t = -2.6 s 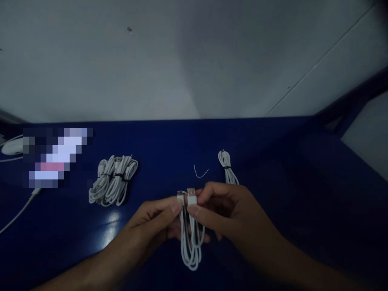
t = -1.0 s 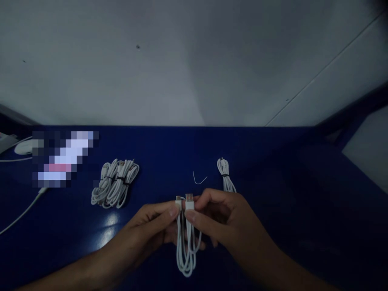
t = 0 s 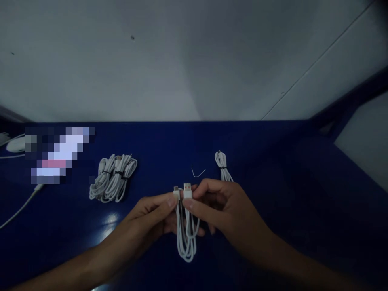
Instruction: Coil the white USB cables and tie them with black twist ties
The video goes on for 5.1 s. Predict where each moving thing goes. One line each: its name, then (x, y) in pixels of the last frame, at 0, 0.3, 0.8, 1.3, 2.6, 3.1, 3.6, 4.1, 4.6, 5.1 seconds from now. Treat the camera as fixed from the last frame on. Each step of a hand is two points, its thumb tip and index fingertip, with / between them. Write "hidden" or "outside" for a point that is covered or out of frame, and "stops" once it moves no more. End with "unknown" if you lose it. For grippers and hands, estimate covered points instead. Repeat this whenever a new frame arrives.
untied white USB cable: (187, 223) (187, 225) (187, 225) (186, 228) (183, 218) (183, 221) (184, 221) (183, 222) (177, 207) (179, 203)
left hand: (178, 195)/(203, 200) (180, 197)/(204, 205) (180, 196)/(204, 202) (179, 198)/(204, 204) (176, 194)/(191, 193) (181, 203)/(195, 200) (179, 202)/(194, 200) (181, 201)/(195, 203) (168, 185)/(180, 195) (177, 192)/(186, 177)
right hand: (180, 207)/(191, 211) (180, 207)/(190, 212) (181, 208)/(190, 212) (178, 206)/(188, 214) (184, 194)/(183, 218) (183, 203)/(179, 225) (183, 200)/(184, 228) (181, 204)/(192, 234) (188, 192)/(180, 209) (191, 186)/(190, 205)

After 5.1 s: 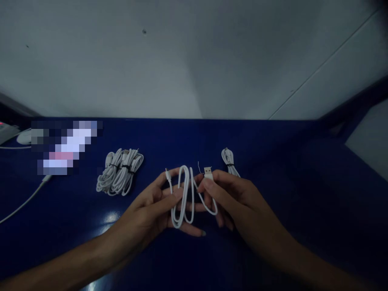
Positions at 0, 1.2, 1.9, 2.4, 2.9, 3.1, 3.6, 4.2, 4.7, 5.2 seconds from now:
untied white USB cable: (187, 196) (185, 180) (187, 180) (189, 185) (188, 180) (187, 180) (188, 179) (189, 178) (193, 172) (194, 174)
left hand: (186, 186)/(194, 172) (168, 170)/(184, 168) (163, 171)/(185, 164) (163, 173)/(189, 164) (164, 167)/(183, 157) (166, 168)/(184, 156) (166, 170)/(189, 162) (171, 167)/(183, 159) (169, 165)/(180, 156) (168, 158)/(172, 147)
right hand: (200, 180)/(199, 199) (209, 176)/(198, 181) (212, 178)/(199, 170) (209, 185)/(207, 184) (210, 184)/(193, 173) (211, 178)/(195, 166) (215, 167)/(191, 167) (217, 162)/(195, 168) (226, 160)/(204, 161) (231, 164)/(209, 167)

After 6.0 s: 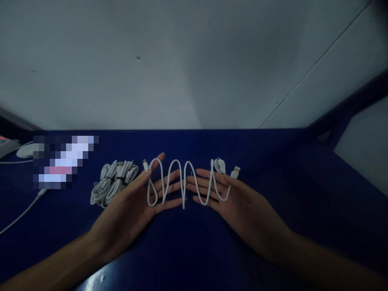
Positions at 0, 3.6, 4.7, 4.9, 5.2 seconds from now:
untied white USB cable: (185, 183) (187, 189) stops
left hand: (154, 168)/(162, 157) (159, 175)/(173, 169) unknown
right hand: (221, 172)/(199, 170) (220, 174)/(194, 176) (220, 173)/(197, 177) (220, 173)/(196, 178) (219, 173)/(192, 178)

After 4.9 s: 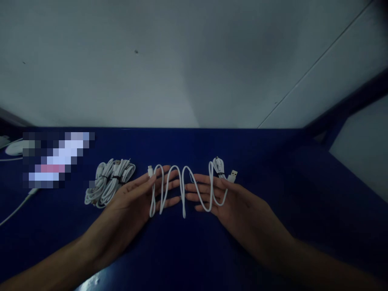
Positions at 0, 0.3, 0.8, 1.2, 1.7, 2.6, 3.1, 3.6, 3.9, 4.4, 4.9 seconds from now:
right hand: (219, 173)/(194, 178) (218, 173)/(190, 177) (221, 177)/(192, 178) (224, 175)/(197, 176) (223, 176)/(199, 177) (226, 174)/(198, 176) (225, 176)/(200, 176) (226, 174)/(202, 177) (227, 176)/(199, 180) (223, 176)/(197, 181) (224, 178)/(196, 182)

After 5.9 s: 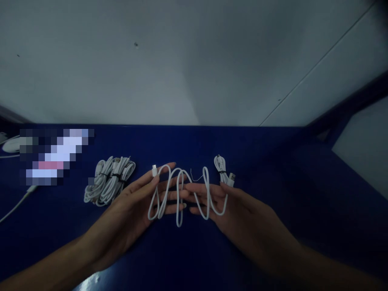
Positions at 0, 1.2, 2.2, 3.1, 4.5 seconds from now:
untied white USB cable: (183, 195) (184, 202) (189, 201) (190, 198) (183, 200)
left hand: (160, 176)/(169, 166) (165, 183)/(180, 175) (174, 194)/(180, 179) (179, 204)/(180, 179) (188, 215)/(175, 179)
right hand: (220, 182)/(187, 185) (220, 182)/(182, 190) (221, 184)/(191, 190) (224, 179)/(193, 187) (217, 197)/(189, 189)

